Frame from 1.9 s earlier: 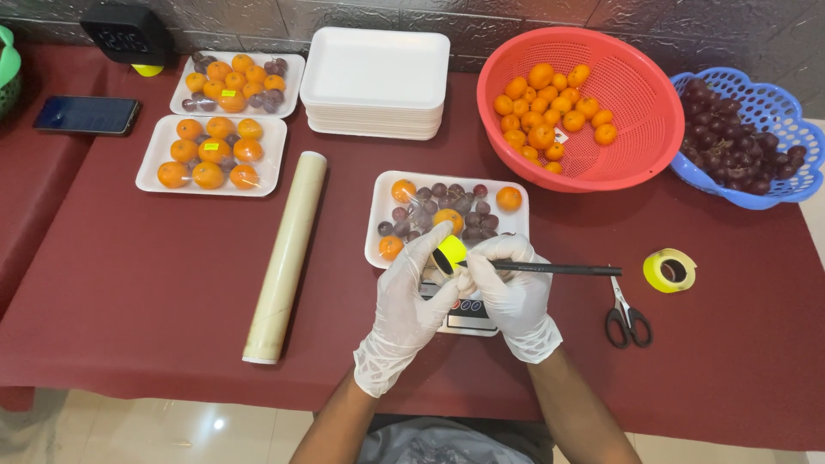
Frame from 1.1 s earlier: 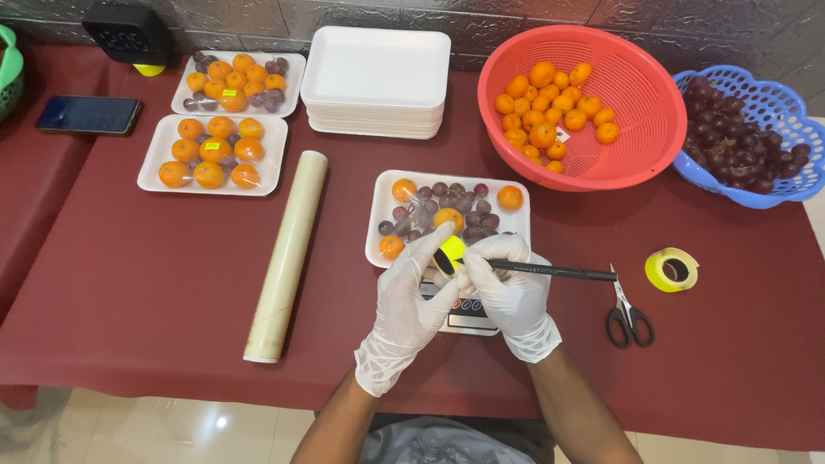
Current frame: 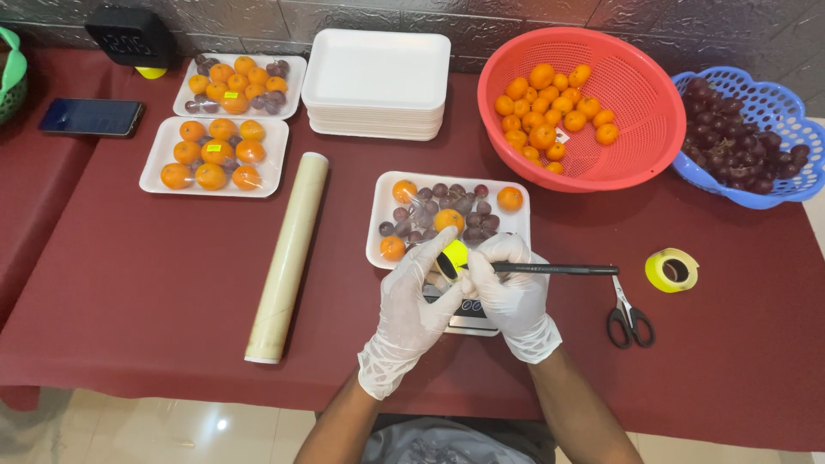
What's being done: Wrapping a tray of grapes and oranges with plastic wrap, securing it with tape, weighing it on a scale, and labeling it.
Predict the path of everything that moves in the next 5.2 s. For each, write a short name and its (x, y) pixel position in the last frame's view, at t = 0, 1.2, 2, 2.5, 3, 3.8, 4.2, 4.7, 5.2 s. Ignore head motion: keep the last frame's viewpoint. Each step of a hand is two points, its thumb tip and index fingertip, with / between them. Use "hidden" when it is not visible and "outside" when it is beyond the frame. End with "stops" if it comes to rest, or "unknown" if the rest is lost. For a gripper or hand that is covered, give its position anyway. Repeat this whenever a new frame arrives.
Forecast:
black pen: (540, 268) (543, 264) (549, 260) (543, 258) (543, 256) (548, 255) (546, 254) (548, 255) (557, 259)
right hand: (466, 250)/(472, 266) (474, 245)/(481, 259) (479, 244)/(483, 256) (474, 243)/(479, 253) (475, 241)/(480, 252) (479, 238)/(484, 251) (474, 240)/(480, 255) (478, 240)/(483, 257) (487, 239)/(490, 252)

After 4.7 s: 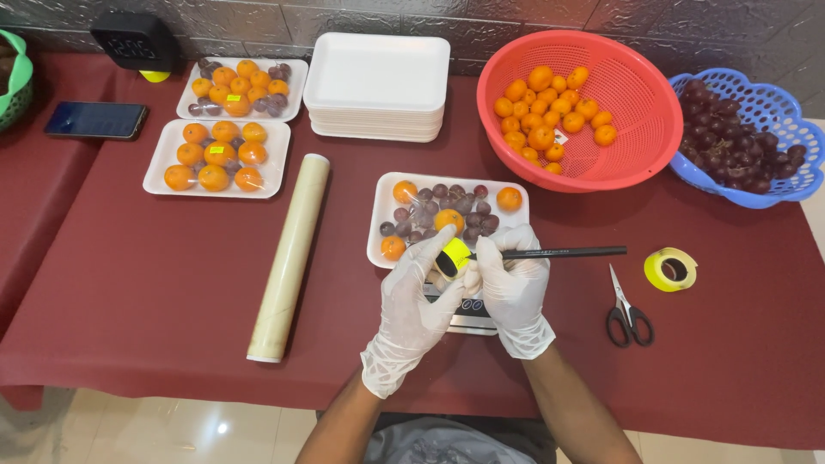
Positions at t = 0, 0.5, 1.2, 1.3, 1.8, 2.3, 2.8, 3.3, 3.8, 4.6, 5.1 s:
black pen: (547, 253) (555, 257) (551, 253) (551, 251) (551, 251) (548, 247) (579, 255) (560, 261) (547, 259) stops
small roll of yellow labels: (452, 258) (454, 257) (454, 255) (454, 255) (452, 256) (452, 256) (435, 250) (445, 252) (449, 269) (450, 281) (452, 283)
yellow handwritten label: (460, 259) (463, 258) (463, 258) (463, 258) (461, 258) (461, 258) (443, 251) (453, 253) (458, 268) stops
left hand: (472, 278)/(451, 229) (475, 279)/(453, 228) (474, 277)/(452, 227) (475, 276)/(451, 227) (474, 278)/(451, 227) (472, 276)/(452, 227) (452, 271)/(431, 223) (464, 272)/(443, 224) (466, 283)/(458, 242) (470, 292)/(464, 249) (472, 295)/(463, 257)
right hand: (477, 238)/(482, 255) (486, 238)/(489, 250) (481, 237)/(485, 253) (481, 235)/(485, 251) (482, 235)/(486, 252) (480, 234)/(484, 247) (562, 297)/(588, 309) (551, 279)/(574, 296) (539, 265)/(546, 249) (466, 277)/(470, 272) (471, 275)/(471, 273)

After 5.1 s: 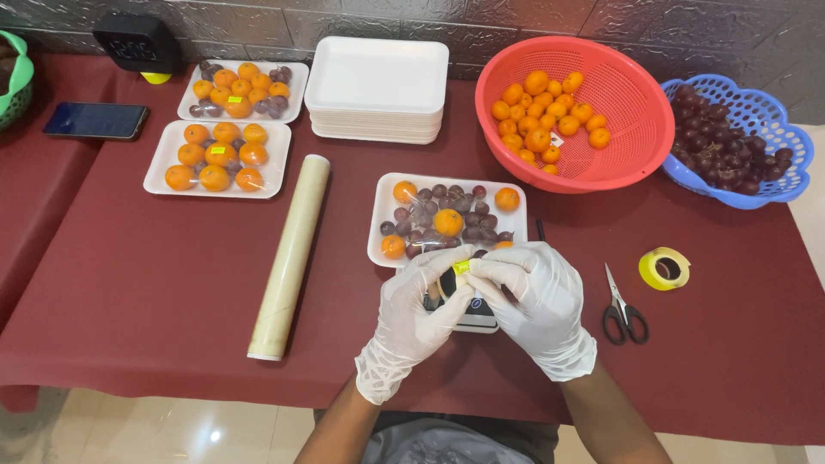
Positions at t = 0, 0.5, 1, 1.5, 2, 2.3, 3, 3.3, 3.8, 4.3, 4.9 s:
small roll of yellow labels: (454, 277) (448, 285) (449, 291) (434, 306) (427, 318) (429, 317) (436, 305) (439, 302) (436, 297) (460, 282) (486, 295)
yellow handwritten label: (462, 267) (456, 272) (455, 274) (476, 237) (440, 247) (439, 246) (440, 242) (442, 243) stops
left hand: (473, 289)/(464, 251) (470, 290)/(464, 256) (467, 297)/(457, 268) (445, 311)/(433, 272) (442, 316)/(433, 275) (444, 313)/(434, 273) (457, 306)/(440, 252) (459, 298)/(440, 249) (455, 296)/(436, 247) (478, 301)/(454, 247) (482, 300)/(477, 261)
right hand: (473, 268)/(473, 266) (464, 272)/(460, 262) (468, 280)/(464, 274) (484, 237)/(482, 228) (446, 244)/(448, 251) (445, 242)/(446, 248) (440, 250)/(441, 221) (443, 251)/(446, 220) (449, 252)/(450, 220) (489, 273)/(482, 258) (503, 293)/(499, 281)

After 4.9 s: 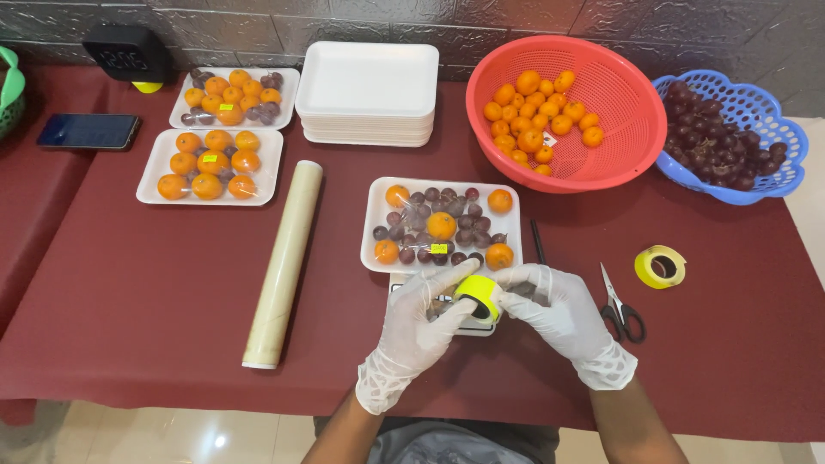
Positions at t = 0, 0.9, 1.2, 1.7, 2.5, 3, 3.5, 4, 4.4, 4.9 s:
small roll of yellow labels: (478, 298) (476, 292) (480, 292) (479, 295) (494, 300) (557, 280) (599, 243) (587, 242) (580, 245) (580, 245)
left hand: (474, 303)/(468, 264) (479, 299)/(463, 270) (480, 298)/(464, 269) (483, 306)/(467, 274) (498, 309)/(486, 280) (535, 305)/(553, 260) (568, 320)/(595, 263) (573, 313)/(588, 274) (389, 184)/(397, 164) (399, 176)/(419, 161)
right hand: (496, 296)/(491, 283) (512, 299)/(503, 273) (508, 308)/(507, 290) (510, 308)/(502, 296) (504, 309)/(509, 288) (560, 301)/(565, 291) (603, 260)/(611, 253) (590, 262)/(594, 248) (544, 302)/(535, 293) (453, 302)/(439, 283)

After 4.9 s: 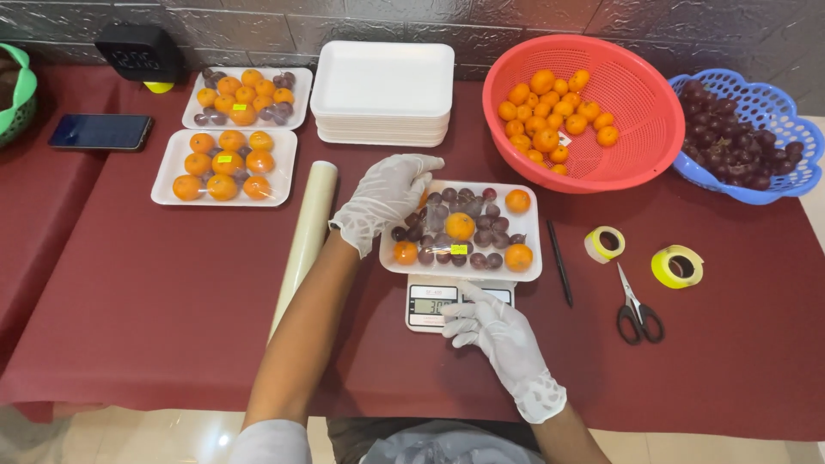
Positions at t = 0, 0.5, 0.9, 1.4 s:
left hand: (421, 177)/(440, 162) (431, 178)/(442, 170) (433, 182)/(423, 196) (431, 188)/(435, 191)
right hand: (477, 303)/(461, 284) (476, 296)/(457, 283) (469, 289)/(449, 282) (475, 286)/(463, 279)

